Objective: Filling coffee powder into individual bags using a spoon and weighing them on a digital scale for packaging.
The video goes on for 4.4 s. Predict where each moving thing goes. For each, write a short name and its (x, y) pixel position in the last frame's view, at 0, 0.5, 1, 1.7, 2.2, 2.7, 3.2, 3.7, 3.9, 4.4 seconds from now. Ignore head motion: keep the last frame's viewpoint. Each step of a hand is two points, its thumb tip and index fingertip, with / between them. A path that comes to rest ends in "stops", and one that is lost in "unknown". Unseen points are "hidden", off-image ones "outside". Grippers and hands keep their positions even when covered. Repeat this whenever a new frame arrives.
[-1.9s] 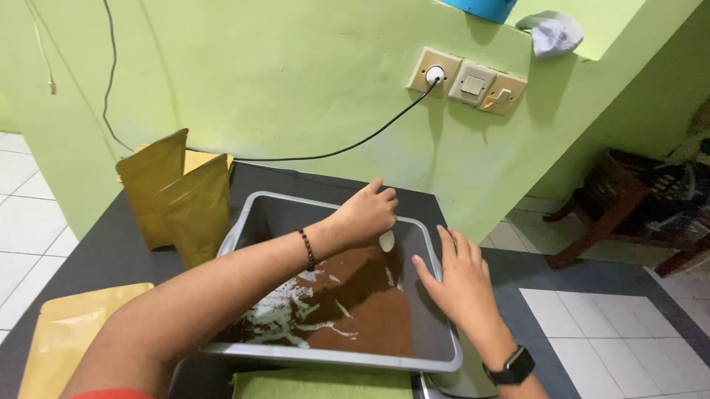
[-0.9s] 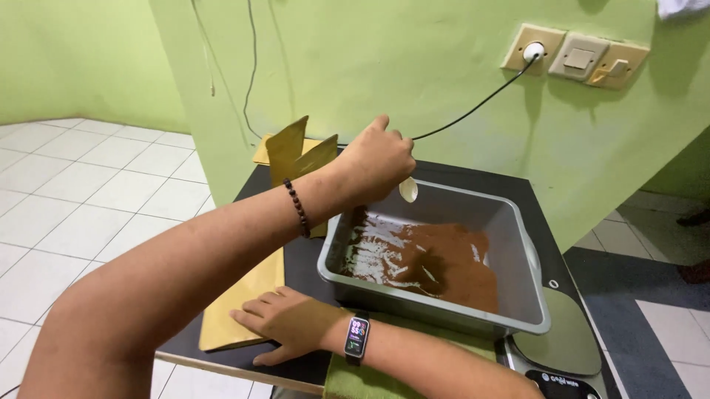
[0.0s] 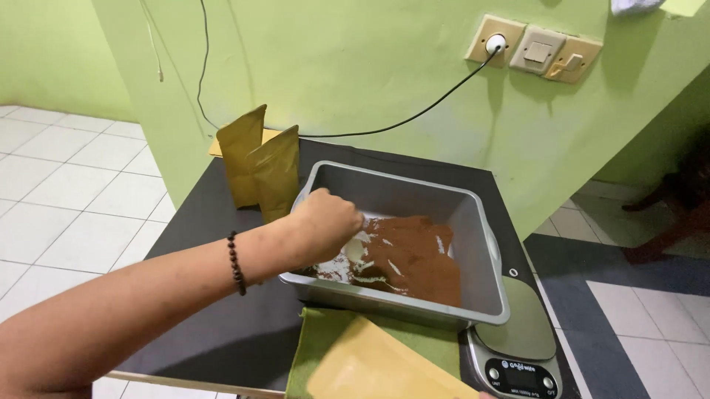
white plastic spoon: (352, 244) (419, 262) (441, 259) (423, 255) stops
kraft pouch with silver lining: (331, 346) (397, 365) (390, 363) (424, 348) (457, 333) (415, 326) (397, 359) (426, 373) (444, 350) (579, 219)
left hand: (334, 234)/(345, 228) (407, 254)/(405, 257) (444, 256)/(433, 249) (439, 222)/(412, 206) (416, 325)/(418, 298) (367, 326)/(359, 305) (341, 370)/(329, 372) outside (385, 371)/(402, 350) (416, 253)/(425, 226)

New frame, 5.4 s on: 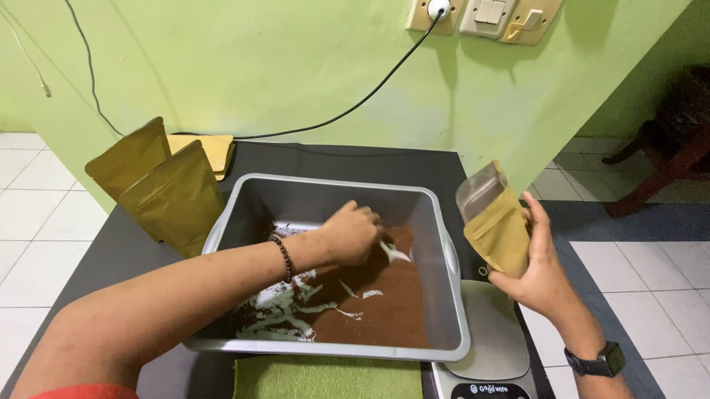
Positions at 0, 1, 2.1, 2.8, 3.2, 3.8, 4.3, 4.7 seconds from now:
white plastic spoon: (387, 249) (320, 235) (345, 227) (376, 301) (342, 239) (386, 209) (349, 259) (381, 317)
kraft pouch with silver lining: (498, 226) (450, 252) (469, 251) (463, 265) (450, 263) (452, 252) (462, 263) (458, 267)
left hand: (368, 244)/(372, 239) (303, 220)/(302, 231) (329, 235)/(333, 231) (358, 289)/(363, 299) (315, 222)/(314, 244) (334, 222)/(340, 217) (320, 262)/(338, 266) (359, 311)/(361, 326)
right hand: (492, 274)/(522, 196) (460, 293)/(447, 227) (474, 289)/(475, 224) (482, 297)/(460, 235) (473, 293)/(444, 236) (459, 292)/(446, 221) (461, 302)/(462, 228) (452, 316)/(460, 231)

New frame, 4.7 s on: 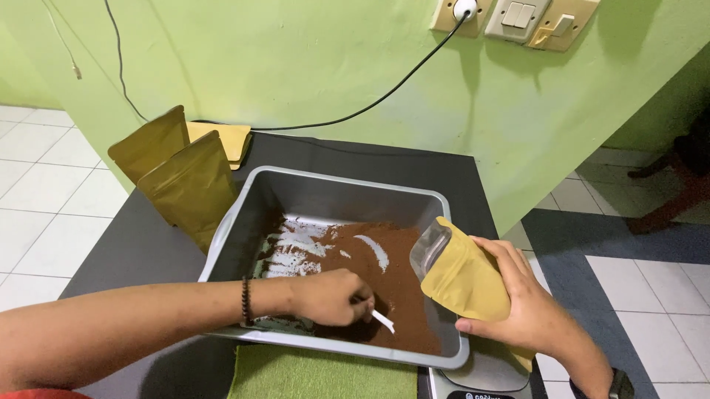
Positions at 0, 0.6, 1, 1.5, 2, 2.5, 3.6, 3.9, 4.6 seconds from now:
white plastic spoon: (384, 320) (355, 231) (401, 235) (360, 228) (393, 252) (382, 321) (401, 230) (340, 221) (371, 318)
kraft pouch with silver lining: (466, 277) (456, 274) (443, 266) (460, 264) (460, 267) (457, 272) (453, 271) (463, 265) (461, 273)
left hand: (363, 312)/(364, 327) (333, 218)/(330, 243) (387, 241)/(392, 236) (339, 223)/(329, 233) (366, 256)/(374, 255) (369, 305)/(366, 321) (362, 239)/(381, 232) (311, 226)/(311, 230) (354, 310)/(357, 328)
right hand: (456, 326)/(471, 241) (448, 320)/(457, 240) (434, 315)/(443, 229) (446, 305)/(465, 231) (448, 310)/(466, 232) (450, 314)/(464, 236) (443, 315)/(450, 233) (453, 305)/(464, 228) (454, 314)/(464, 236)

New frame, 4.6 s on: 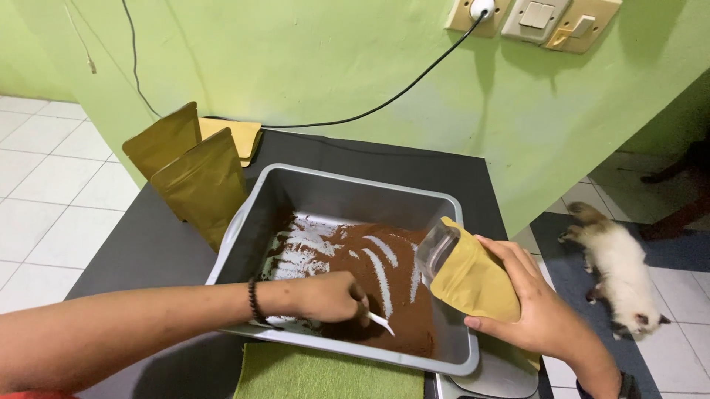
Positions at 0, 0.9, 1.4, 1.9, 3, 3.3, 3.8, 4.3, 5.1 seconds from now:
white plastic spoon: (380, 321) (433, 237) (377, 230) (394, 324) (394, 239) (429, 225) (404, 179) (393, 196) (412, 190)
kraft pouch with silver lining: (474, 278) (469, 270) (481, 265) (478, 272) (461, 270) (463, 266) (446, 223) (410, 244) (432, 245)
left hand: (363, 313)/(366, 330) (387, 252)/(420, 244) (358, 234)/(354, 245) (375, 314)/(371, 329) (364, 226)/(364, 243) (393, 231)/(408, 232) (383, 172)/(369, 179) (360, 175)/(352, 172) (419, 192)/(414, 195)
right hand: (465, 320)/(477, 241) (457, 312)/(461, 233) (469, 300)/(483, 235) (469, 308)/(484, 238) (450, 312)/(459, 232) (448, 307)/(465, 223) (418, 269)/(474, 190) (377, 274)/(441, 216) (397, 272)/(468, 219)

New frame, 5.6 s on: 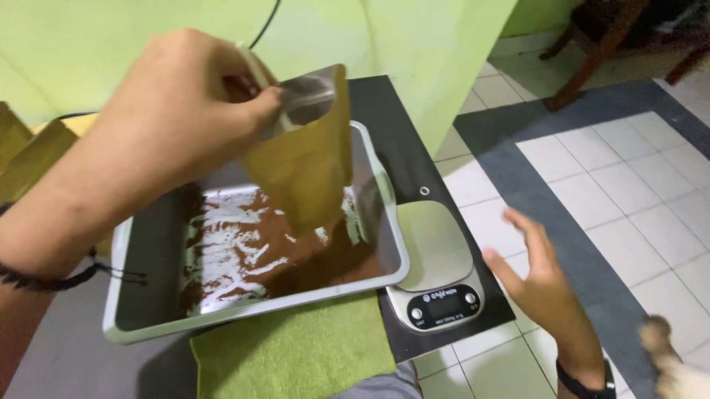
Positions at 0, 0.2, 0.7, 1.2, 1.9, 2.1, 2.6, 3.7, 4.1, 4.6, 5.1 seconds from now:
white plastic spoon: (272, 98) (268, 105) (243, 127) (289, 125) (247, 111) (207, 89) (224, 215) (329, 262) (283, 243) (258, 223) (245, 215)
kraft pouch with silver lining: (304, 157) (300, 165) (278, 179) (318, 181) (329, 161) (343, 149) (345, 135) (424, 154) (473, 205) (468, 223) (459, 204)
left hand: (276, 96)/(280, 117) (268, 102)/(264, 122) (243, 120)/(242, 130) (297, 122)/(298, 152) (234, 85)/(215, 87) (148, 76)/(105, 89) (194, 210)/(193, 213) (306, 251)/(309, 261) (256, 230)/(256, 247) (224, 213)/(224, 235) (210, 202)/(203, 231)
right hand: (486, 253)/(499, 213) (487, 296)/(511, 261) (480, 294)/(514, 258) (304, 267)/(364, 116) (310, 225)/(356, 105) (319, 205)/(367, 96) (320, 191)/(360, 102) (404, 214)/(425, 134) (455, 237)/(482, 187) (437, 269)/(467, 182) (436, 236)/(462, 194)

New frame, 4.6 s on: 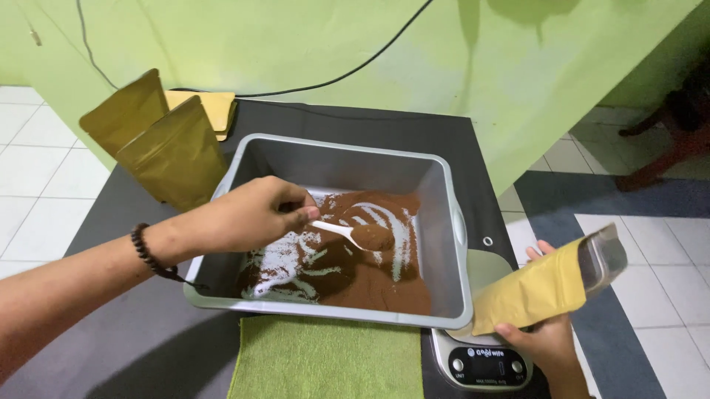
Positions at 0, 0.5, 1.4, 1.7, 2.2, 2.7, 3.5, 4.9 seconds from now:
white plastic spoon: (344, 231) (336, 221) (433, 196) (311, 197) (379, 289) (342, 209) (350, 178) (375, 265)
kraft pouch with silver lining: (544, 288) (533, 265) (474, 248) (490, 252) (489, 259) (467, 245) (485, 237) (477, 256)
left hand: (319, 214)/(310, 233) (311, 201)/(296, 225) (392, 204)/(404, 203) (269, 204)/(294, 200) (361, 277)/(357, 287) (317, 198)/(311, 217) (320, 177)/(321, 184) (356, 249)/(351, 262)
right hand: (500, 325)/(550, 246) (500, 290)/(537, 255) (462, 289)/(473, 203) (474, 289)/(493, 220) (474, 298)/(499, 213) (470, 287)/(474, 199) (468, 273)/(500, 193) (477, 299)/(495, 206)

